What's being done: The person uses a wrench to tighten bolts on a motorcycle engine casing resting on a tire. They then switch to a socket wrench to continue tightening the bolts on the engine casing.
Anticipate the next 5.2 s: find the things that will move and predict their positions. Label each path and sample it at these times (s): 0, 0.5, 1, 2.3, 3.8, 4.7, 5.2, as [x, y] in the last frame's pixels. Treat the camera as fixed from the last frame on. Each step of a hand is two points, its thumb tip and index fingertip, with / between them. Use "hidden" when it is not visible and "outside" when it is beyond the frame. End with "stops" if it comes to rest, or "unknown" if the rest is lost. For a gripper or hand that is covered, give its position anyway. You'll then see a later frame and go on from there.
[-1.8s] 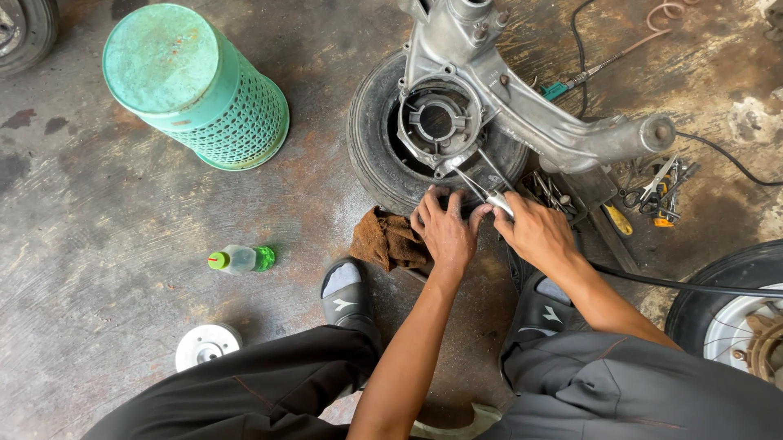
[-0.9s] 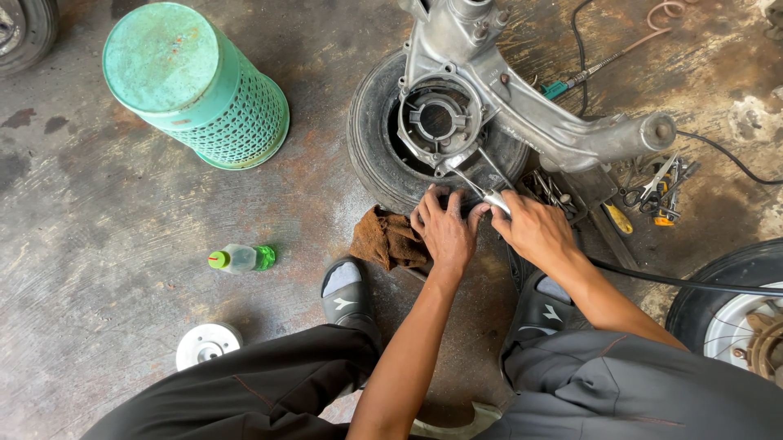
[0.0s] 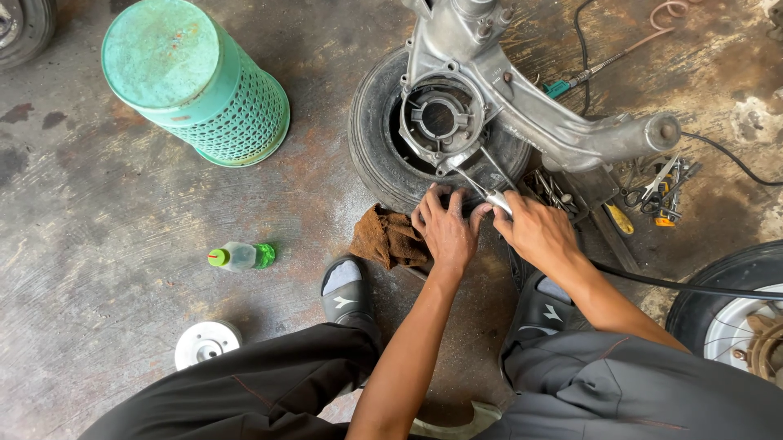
silver rotary grinder handpiece with flexible shaft: [500, 203] [502, 202] [500, 202] [506, 200] [515, 198] [522, 181] [520, 179]
long grinding bit: [469, 180] [470, 180] [468, 180] [475, 173] [482, 168] stops
left hand: [492, 207]/[465, 196] [491, 206]/[464, 196] [492, 206]/[464, 196] [497, 202]/[467, 196] [499, 204]/[467, 194] [512, 195]/[464, 194] [508, 188]/[468, 195]
right hand: [502, 211]/[509, 198] [501, 211]/[509, 198] [502, 211]/[509, 196] [506, 206]/[512, 196] [515, 204]/[521, 197] [514, 188]/[527, 180] [513, 187]/[527, 179]

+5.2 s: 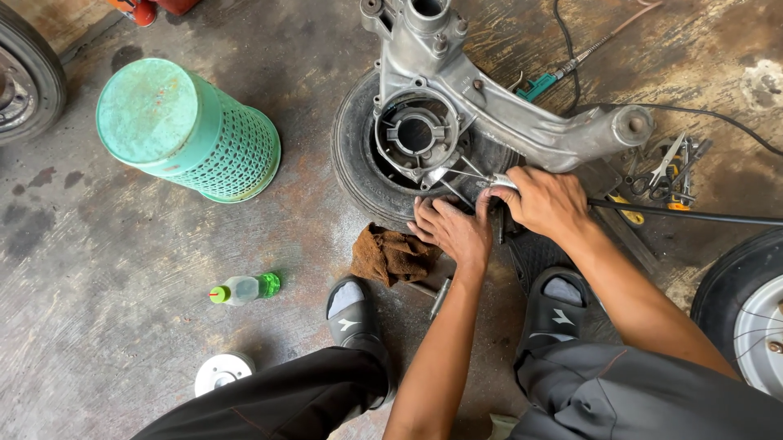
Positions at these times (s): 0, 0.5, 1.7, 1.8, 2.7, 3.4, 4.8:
silver rotary grinder handpiece with flexible shaft: [505, 182] [504, 182] [525, 191] [551, 198] [615, 251] [612, 246] [571, 237]
black foot pedal: [533, 253] [533, 253] [533, 253] [533, 253] [556, 278] [541, 267] [541, 267]
long grinding bit: [466, 174] [465, 174] [483, 177] [507, 183] [577, 215] [583, 212] hidden
left hand: [494, 193]/[455, 203] [493, 192]/[455, 203] [502, 210]/[457, 205] [491, 214]/[453, 207] [548, 277]/[551, 245] [627, 249]/[616, 251] [563, 245]/[561, 242]
right hand: [498, 191]/[514, 181] [498, 191]/[514, 181] [519, 202]/[532, 188] [540, 211]/[553, 192] [607, 260]/[618, 250] [606, 259]/[625, 237] [749, 284]/[739, 266]

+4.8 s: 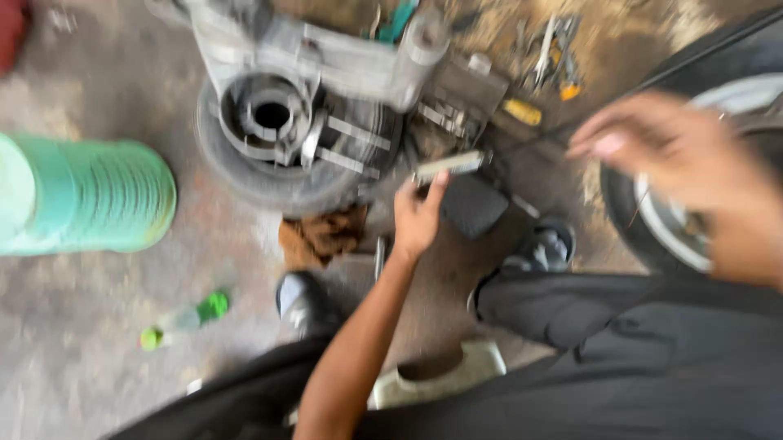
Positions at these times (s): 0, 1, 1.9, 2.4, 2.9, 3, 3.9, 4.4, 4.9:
silver rotary grinder handpiece with flexible shaft: [449, 166] [368, 160] [388, 137] [392, 135] [388, 130] [389, 126] [400, 141] [456, 175] [466, 164]
black foot pedal: [472, 205] [472, 205] [419, 214] [421, 225] stops
black-handled chuck key: hidden hidden [496, 161] [496, 161] [496, 161] [496, 161] [476, 198] [522, 188] [526, 178]
long grinding bit: hidden [312, 158] [304, 149] [319, 147] [325, 142] [324, 140] [326, 123] [420, 93] [467, 89]
left hand: [442, 177]/[445, 175] [367, 170]/[371, 174] [382, 149]/[385, 137] [389, 146]/[390, 132] [379, 145]/[382, 133] [385, 143]/[386, 130] [386, 143]/[388, 124] [432, 164]/[436, 126] [468, 165]/[460, 126]
right hand: [603, 147]/[591, 134] [469, 197]/[499, 167] [403, 235]/[441, 199] [419, 196]/[442, 184] [490, 146]/[496, 135] [503, 139]/[504, 126] [481, 210]/[479, 195] [502, 192]/[503, 159] [513, 183]/[521, 160]

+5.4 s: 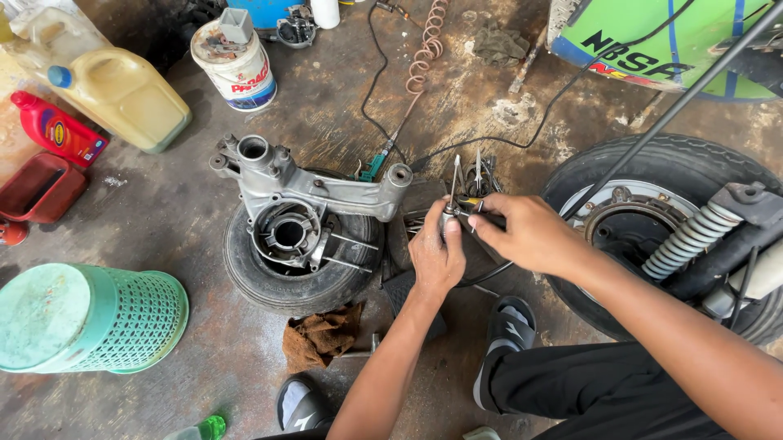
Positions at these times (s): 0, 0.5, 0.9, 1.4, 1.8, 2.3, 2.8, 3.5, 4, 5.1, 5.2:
silver rotary grinder handpiece with flexible shaft: [449, 224] [451, 225] [446, 226] [447, 231] [459, 253] [481, 273] [473, 298] [446, 286] [445, 283] [463, 255] [462, 255]
black-handled chuck key: [486, 218] [473, 218] [468, 215] [468, 217] [480, 201] [461, 218] [455, 215] [451, 240] [451, 247] [482, 216] [482, 217]
long grinding bit: [455, 178] [458, 179] [444, 182] [440, 187] [438, 200] [453, 233] hidden hidden hidden hidden hidden
left hand: [453, 223]/[446, 199] [451, 221]/[450, 204] [446, 223]/[443, 208] [445, 227]/[440, 214] [447, 234]/[443, 225] [466, 248]/[464, 248] [450, 280]/[453, 282] [423, 272]/[426, 275] [422, 268]/[425, 269] [462, 259]/[463, 239] [460, 260]/[462, 239]
right hand: [483, 222]/[483, 214] [479, 228]/[489, 216] [478, 216]/[484, 209] [483, 224]/[489, 219] [478, 211]/[484, 198] [457, 231]/[464, 235] [455, 228]/[461, 229] [459, 249]/[462, 248] [457, 256]/[461, 252] [472, 230]/[464, 229] [471, 233]/[462, 230]

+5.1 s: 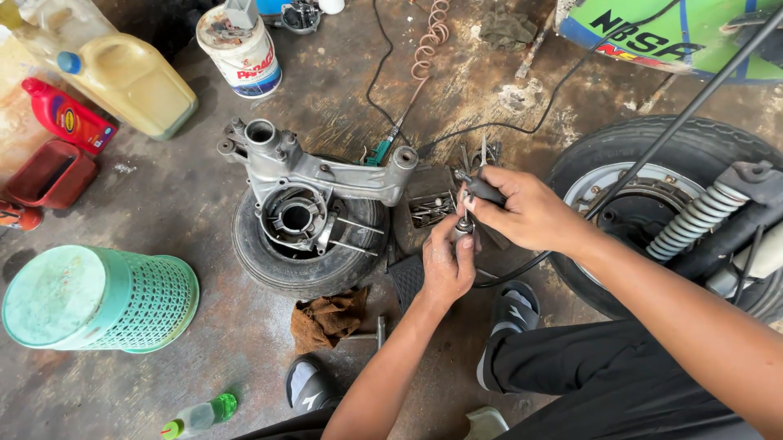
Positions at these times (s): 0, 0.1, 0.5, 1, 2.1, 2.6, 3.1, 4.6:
silver rotary grinder handpiece with flexible shaft: [465, 232] [464, 232] [462, 230] [461, 228] [450, 219] stops
black-handled chuck key: [485, 191] [484, 192] [484, 194] [481, 198] [503, 207] [491, 219] [483, 217] [470, 216]
short grinding bit: [466, 208] [466, 208] [463, 207] [460, 208] [447, 193] [447, 195] stops
left hand: [465, 237]/[465, 217] [462, 238]/[465, 217] [462, 234]/[463, 213] [460, 231]/[460, 212] [447, 222]/[447, 202] [448, 221]/[447, 202] [454, 222]/[448, 202] [448, 217]/[457, 201]
right hand: [474, 206]/[466, 205] [473, 209]/[464, 206] [470, 209]/[465, 209] [468, 212]/[463, 203] [501, 219]/[505, 186] [499, 228]/[499, 209] [490, 224]/[495, 213] [486, 215]/[486, 197]

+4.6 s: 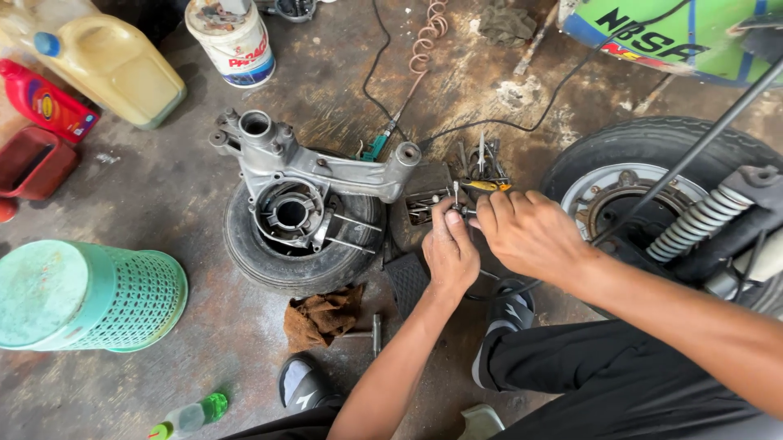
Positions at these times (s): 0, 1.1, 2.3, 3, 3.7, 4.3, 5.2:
silver rotary grinder handpiece with flexible shaft: [456, 220] [470, 230] [428, 241] [373, 227] [367, 225] stops
black-handled chuck key: [472, 214] [491, 216] hidden [489, 233] stops
short grinding bit: [456, 193] [471, 202] [396, 230] [345, 225] [340, 221] stops
left hand: [451, 216]/[460, 199] [471, 224]/[470, 207] [418, 231]/[424, 231] [364, 226]/[369, 226] [360, 222]/[363, 226] stops
right hand: [491, 214]/[490, 195] [491, 227]/[508, 233] [438, 255]/[441, 250] [375, 235]/[373, 219] stops

